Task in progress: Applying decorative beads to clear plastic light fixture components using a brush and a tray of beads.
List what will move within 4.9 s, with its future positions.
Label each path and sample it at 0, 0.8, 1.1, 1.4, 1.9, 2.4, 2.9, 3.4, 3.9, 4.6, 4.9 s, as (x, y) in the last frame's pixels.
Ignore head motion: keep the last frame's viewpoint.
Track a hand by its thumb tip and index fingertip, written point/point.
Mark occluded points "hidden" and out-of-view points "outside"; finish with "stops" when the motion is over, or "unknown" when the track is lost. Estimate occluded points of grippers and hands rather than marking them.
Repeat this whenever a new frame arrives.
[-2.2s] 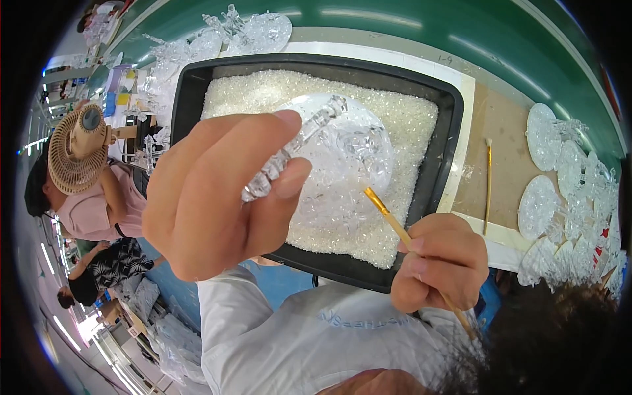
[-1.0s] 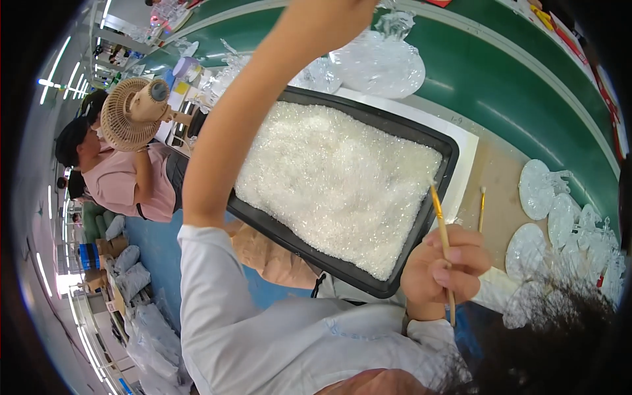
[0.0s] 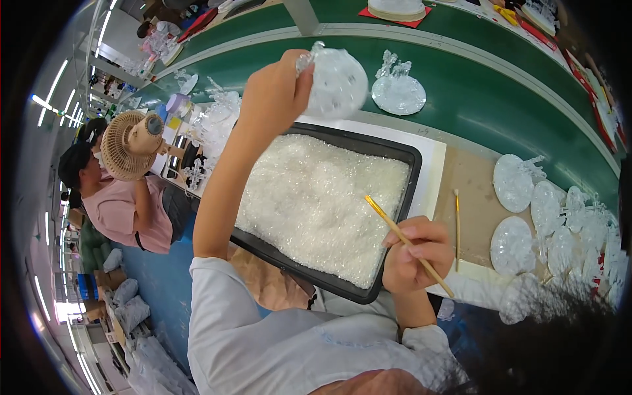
wooden brush with gold ferrule: (409, 245) (386, 256) (387, 250) (391, 247) (387, 245) (386, 240) (382, 237) (381, 258) (357, 253) (354, 261) (352, 261)
clear plastic ornament with round base: (332, 83) (345, 185) (342, 183) (341, 184) (340, 184) (341, 187) (343, 186) (318, 179) stops
left hand: (309, 74)/(303, 64) (320, 188)/(327, 154) (324, 182)/(325, 151) (327, 179)/(323, 149) (326, 180)/(320, 151) (326, 182)/(321, 153) (327, 180)/(321, 152) (314, 138)/(312, 120) (312, 151)/(311, 124) (313, 152)/(317, 126) (314, 152)/(317, 126)
right hand: (402, 250)/(409, 250) (364, 254)/(373, 250) (372, 258)/(383, 254) (377, 253)/(385, 248) (368, 253)/(378, 246) (375, 237)/(377, 233) (373, 238)/(375, 235) (362, 273)/(390, 271) (345, 255)/(351, 250) (342, 253)/(342, 251) (339, 252)/(341, 252)

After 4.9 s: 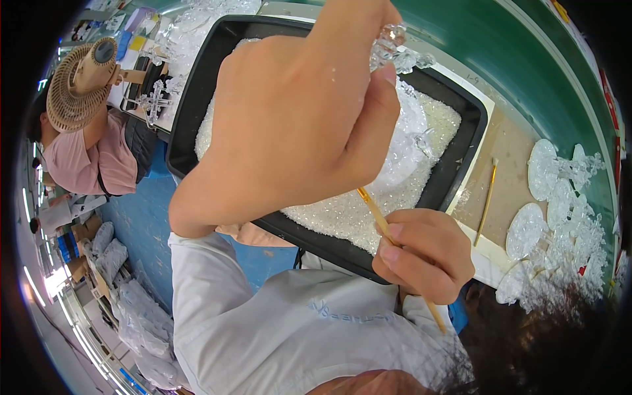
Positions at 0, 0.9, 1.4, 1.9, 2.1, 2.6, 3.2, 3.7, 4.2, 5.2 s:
wooden brush with gold ferrule: (399, 253) (388, 253) (478, 262) (509, 320) (457, 283) (425, 140) (381, 120) (385, 161) (361, 161) (365, 187)
clear plastic ornament with round base: (400, 128) (409, 137) (579, 83) (607, 116) stops
clear plastic ornament with round base: hidden hidden hidden outside outside (237, 14) (231, 123) (236, 139) (244, 135) (297, 161)
left hand: (378, 73)/(398, 30) (371, 75)/(381, 49) outside outside outside outside (211, 80)/(223, 59) (199, 129)/(220, 97) (215, 127)/(212, 113) (295, 140)/(294, 113)
right hand: (374, 231)/(391, 244) (363, 236)/(372, 236) (463, 273)/(467, 270) (502, 304)/(513, 280) (465, 255)/(475, 243) (405, 159)/(408, 159) (360, 146)/(365, 143) (361, 173)/(367, 170) (340, 178)/(339, 172) (352, 201)/(352, 199)

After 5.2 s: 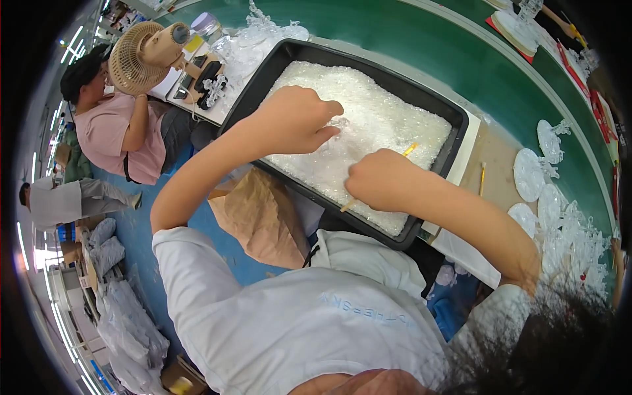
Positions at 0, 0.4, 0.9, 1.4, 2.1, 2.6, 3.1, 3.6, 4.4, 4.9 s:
wooden brush with gold ferrule: (380, 178) (394, 128) (400, 130) (405, 133) (385, 144) (387, 137) (382, 142) (402, 61) (498, 137) (442, 149)
clear plastic ornament with round base: (336, 140) (327, 132) (311, 126) (337, 100) (313, 105) (316, 99) (303, 105) (345, 110) (399, 142) (394, 108)
left hand: (332, 132)/(334, 113) (317, 108)/(326, 87) (239, 102)/(248, 91) (277, 86)/(293, 55) (262, 95)/(266, 58) (261, 100)/(263, 53) (276, 104)/(268, 63) (337, 91)/(338, 30) (390, 141)/(387, 97) (392, 156)/(401, 131)
right hand: (369, 188)/(369, 187) (361, 143)/(343, 123) (331, 108)/(342, 106) (377, 99)/(376, 107) (361, 104)/(359, 117) (365, 99)/(364, 114) (356, 104)/(356, 119) (379, 87)/(382, 96) (465, 117)/(450, 114) (415, 124)/(401, 114)

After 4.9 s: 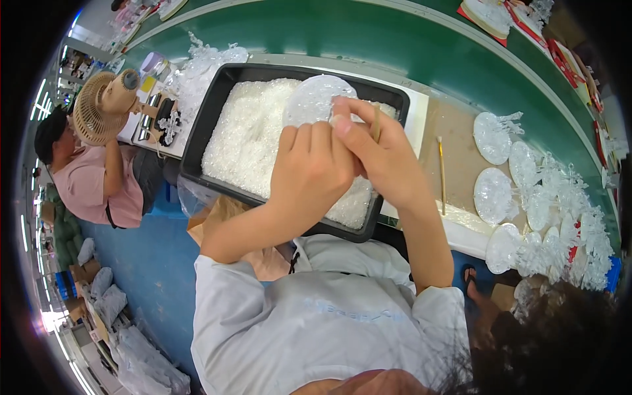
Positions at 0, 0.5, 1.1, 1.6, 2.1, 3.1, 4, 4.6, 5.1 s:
wooden brush with gold ferrule: (374, 133) (380, 161) (359, 137) (390, 141) (423, 146) (378, 156) (367, 148) stops
clear plastic ornament with round base: (320, 107) (319, 117) (320, 101) (359, 78) (320, 92) (321, 105) stops
left hand: (332, 152)/(333, 127) (215, 126)/(227, 74) (249, 138)/(222, 52) (310, 113)/(322, 67) (294, 97)/(295, 64) (314, 107)/(302, 87) (318, 109)/(302, 88) (318, 110)/(303, 89) (313, 105)/(296, 87)
right hand: (336, 117)/(330, 110) (365, 116)/(351, 103) (334, 105)/(328, 96) (336, 107)/(329, 114) (492, 171)/(451, 125) (370, 173)/(374, 152) (352, 152)/(360, 141) stops

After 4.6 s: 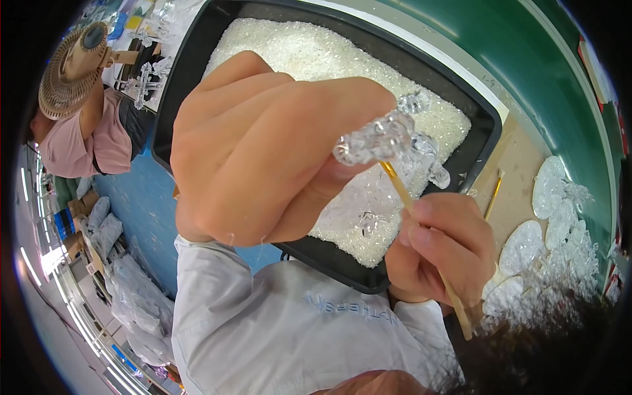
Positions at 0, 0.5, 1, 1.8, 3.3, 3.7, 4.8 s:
wooden brush with gold ferrule: (425, 242) (428, 238) (431, 245) (431, 259) (461, 263) (472, 272) (454, 270)
clear plastic ornament with round base: (380, 168) (378, 162) (379, 158) (372, 151) (374, 156) (375, 157) (343, 156)
left hand: (370, 164)/(344, 88) (362, 152)/(329, 80) (372, 165)/(332, 82) (331, 156)/(342, 98) (212, 192)/(207, 71) (207, 206)/(207, 63) (149, 205)/(166, 101)
right hand: (399, 227)/(418, 229) (403, 238)/(425, 233) (420, 233)/(431, 239) (412, 254)/(430, 257) (433, 262)/(466, 271) (450, 284)/(473, 284) (422, 278)/(458, 286)

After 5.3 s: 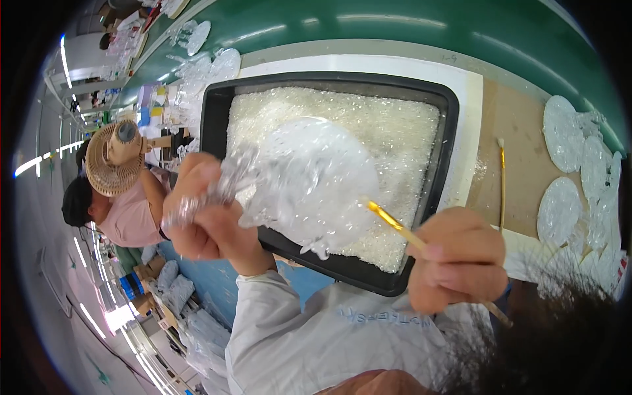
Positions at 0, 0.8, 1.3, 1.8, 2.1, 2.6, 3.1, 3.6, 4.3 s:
wooden brush with gold ferrule: (434, 257) (367, 249) (364, 245) (354, 250) (354, 250) (351, 252) (507, 249) (552, 231) (525, 252)
clear plastic ornament with round base: (301, 183) (276, 163) (276, 163) (284, 162) (281, 164) (284, 167) outside (538, 26) (538, 26)
clear plastic ornament with round base: (196, 37) (196, 37) (196, 37) (196, 37) (196, 37) (196, 37) (196, 37) outside outside
left hand: (194, 205)/(193, 162) (235, 140)/(226, 125) (242, 106)/(232, 102) (241, 141)/(226, 122) (238, 139)/(218, 118) (259, 144)/(240, 119) outside outside outside
right hand: (406, 291)/(438, 269) (357, 254)/(351, 256) (356, 243)/(348, 251) (349, 246)/(342, 254) (349, 245)/(339, 253) (341, 249)/(332, 250) (507, 251)/(510, 238) (560, 234)/(560, 215) (536, 273)/(542, 238)

